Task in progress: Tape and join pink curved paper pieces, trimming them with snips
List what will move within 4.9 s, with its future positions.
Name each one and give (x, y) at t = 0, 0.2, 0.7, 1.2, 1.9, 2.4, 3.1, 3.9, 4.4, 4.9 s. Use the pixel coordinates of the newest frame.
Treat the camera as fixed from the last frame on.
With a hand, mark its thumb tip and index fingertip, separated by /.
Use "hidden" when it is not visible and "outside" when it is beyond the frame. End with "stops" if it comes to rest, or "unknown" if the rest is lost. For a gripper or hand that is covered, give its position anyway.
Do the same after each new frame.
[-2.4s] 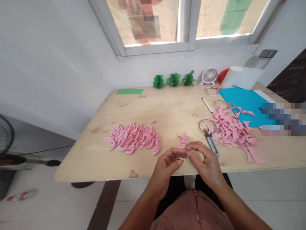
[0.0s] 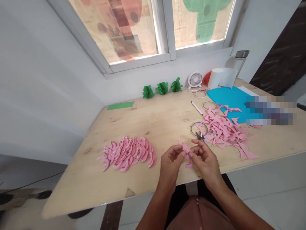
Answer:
pink curved paper piece: (188, 155) (188, 157) (187, 155) (188, 156) (189, 159) (188, 157) (188, 158) (192, 159) (185, 161) (192, 162)
left hand: (186, 152)/(185, 149) (186, 151)/(187, 152) (188, 150)/(190, 151) (189, 151)/(192, 152) (189, 152)/(192, 153) (188, 152)/(192, 152) (187, 152)/(191, 154) (191, 157)/(195, 157) (185, 160)/(186, 162) (189, 163)/(193, 164)
right hand: (189, 152)/(192, 141) (189, 153)/(191, 142) (191, 151)/(189, 149) (192, 151)/(190, 149) (192, 151)/(190, 150) (192, 153)/(189, 150) (192, 158)/(188, 150) (193, 147)/(193, 151) (205, 140)/(202, 139) (204, 133)/(202, 136)

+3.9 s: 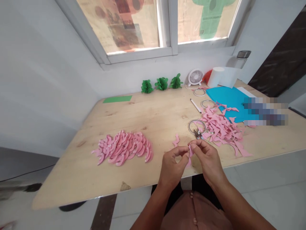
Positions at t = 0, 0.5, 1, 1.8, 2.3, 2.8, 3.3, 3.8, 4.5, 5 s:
pink curved paper piece: (190, 155) (183, 157) (190, 158) (210, 157) (210, 156) (195, 145) (192, 145) (194, 145) stops
left hand: (189, 154)/(193, 153) (182, 156)/(183, 158) (187, 159)/(190, 161) (204, 158)/(209, 161) (204, 158)/(209, 161) (193, 145)/(194, 142) (192, 145)/(194, 144) (196, 147)/(197, 149) (197, 148)/(198, 150) (198, 149)/(197, 151)
right hand: (192, 143)/(191, 148) (203, 137)/(200, 136) (202, 131)/(199, 133) (201, 131)/(201, 134) (201, 129)/(203, 133) (205, 143)/(205, 145) (197, 146)/(197, 148) (198, 147)/(198, 150) (198, 148)/(198, 150) (198, 149)/(199, 151)

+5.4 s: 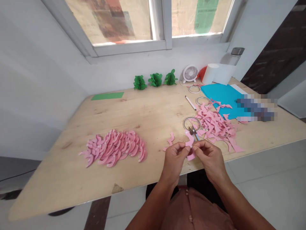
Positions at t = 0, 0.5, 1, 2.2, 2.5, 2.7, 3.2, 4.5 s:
pink curved paper piece: (190, 145) (190, 146) (190, 147) (190, 147) (189, 146) (189, 146) (187, 146) (208, 147)
left hand: (192, 147)/(191, 151) (193, 148)/(191, 151) (192, 150)/(191, 153) (194, 151)/(192, 153) (192, 149)/(190, 153) (191, 149)/(190, 153) (187, 148)/(188, 152) (200, 155)/(207, 153)
right hand: (193, 147)/(194, 149) (193, 148)/(194, 150) (193, 148)/(192, 151) (192, 145)/(193, 150) (193, 144)/(193, 151) (191, 146)/(192, 151) (189, 147)/(190, 151) (197, 133)/(193, 133)

